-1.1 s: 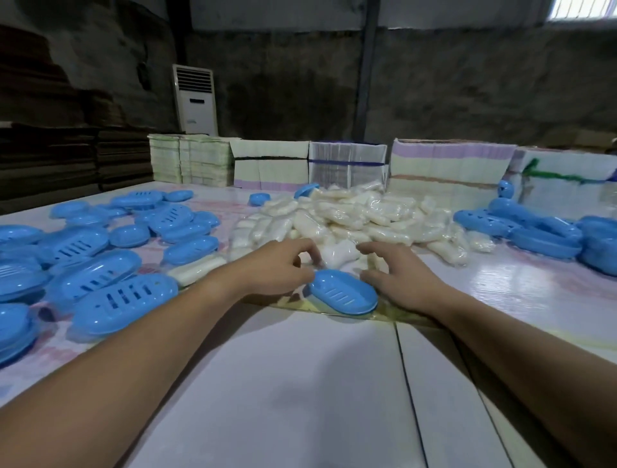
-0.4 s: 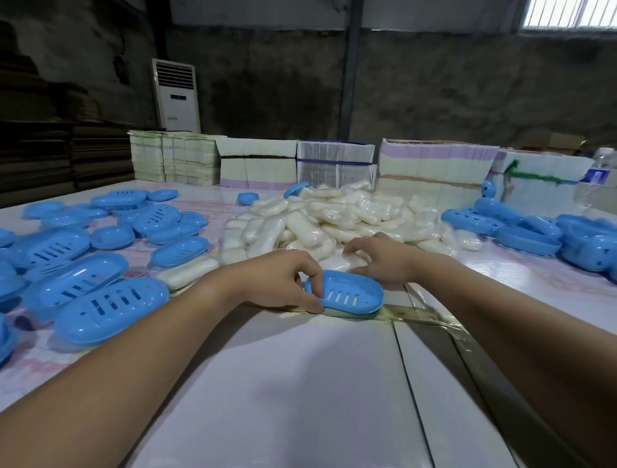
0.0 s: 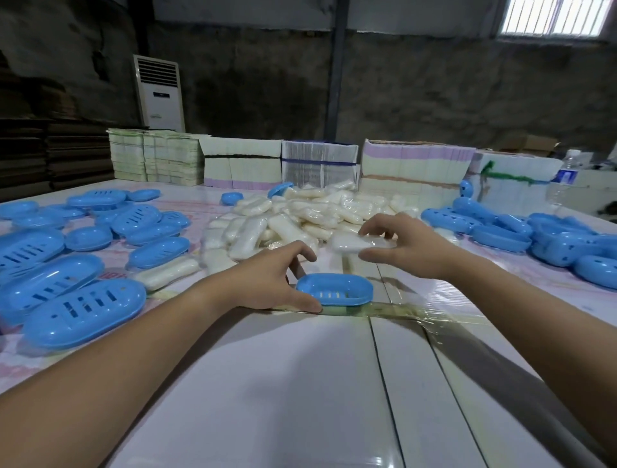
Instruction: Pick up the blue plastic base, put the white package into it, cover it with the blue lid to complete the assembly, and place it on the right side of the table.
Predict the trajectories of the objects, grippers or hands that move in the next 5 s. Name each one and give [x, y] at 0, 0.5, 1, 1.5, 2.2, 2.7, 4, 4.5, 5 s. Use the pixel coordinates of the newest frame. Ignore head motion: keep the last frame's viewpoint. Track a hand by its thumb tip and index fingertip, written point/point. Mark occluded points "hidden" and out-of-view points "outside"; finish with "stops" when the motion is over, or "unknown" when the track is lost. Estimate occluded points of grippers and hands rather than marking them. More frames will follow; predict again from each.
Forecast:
blue slotted plastic base: [334, 290] [338, 296] [367, 301] [372, 300] [371, 298] [373, 300] [387, 311] [387, 313] [385, 299]
white wrapped soap package: [359, 242] [341, 286] [367, 295] [373, 294] [372, 292] [373, 294] hidden hidden hidden
blue perforated plastic lid: [499, 238] [499, 238] [499, 238] [497, 236] [494, 233] [401, 224] [390, 290] [389, 293] [390, 284]
left hand: [323, 306]/[319, 260] [327, 306]/[326, 274] [353, 314]/[353, 283] [360, 316]/[362, 281] [354, 314]/[361, 284] [357, 314]/[360, 283] [365, 306]/[366, 264] [367, 304]/[370, 266] [375, 292]/[369, 266]
right hand: [358, 252]/[356, 233] [365, 288]/[357, 275] [386, 264]/[381, 260] [477, 252]/[483, 233] [475, 244]/[474, 244] [402, 211]/[401, 212] [391, 295]/[379, 267] [390, 301]/[382, 269] [396, 313]/[378, 263]

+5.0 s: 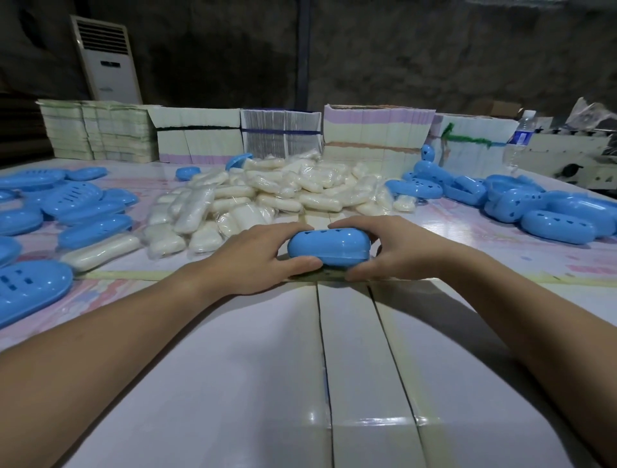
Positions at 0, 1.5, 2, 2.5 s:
blue slotted plastic base: [333, 262] [379, 230] outside hidden
blue perforated plastic lid: [329, 244] [381, 212] outside hidden
left hand: [319, 255]/[318, 230] [308, 245]/[302, 209] [297, 250]/[290, 234] unknown
right hand: [344, 275]/[327, 227] [369, 213]/[366, 200] outside unknown

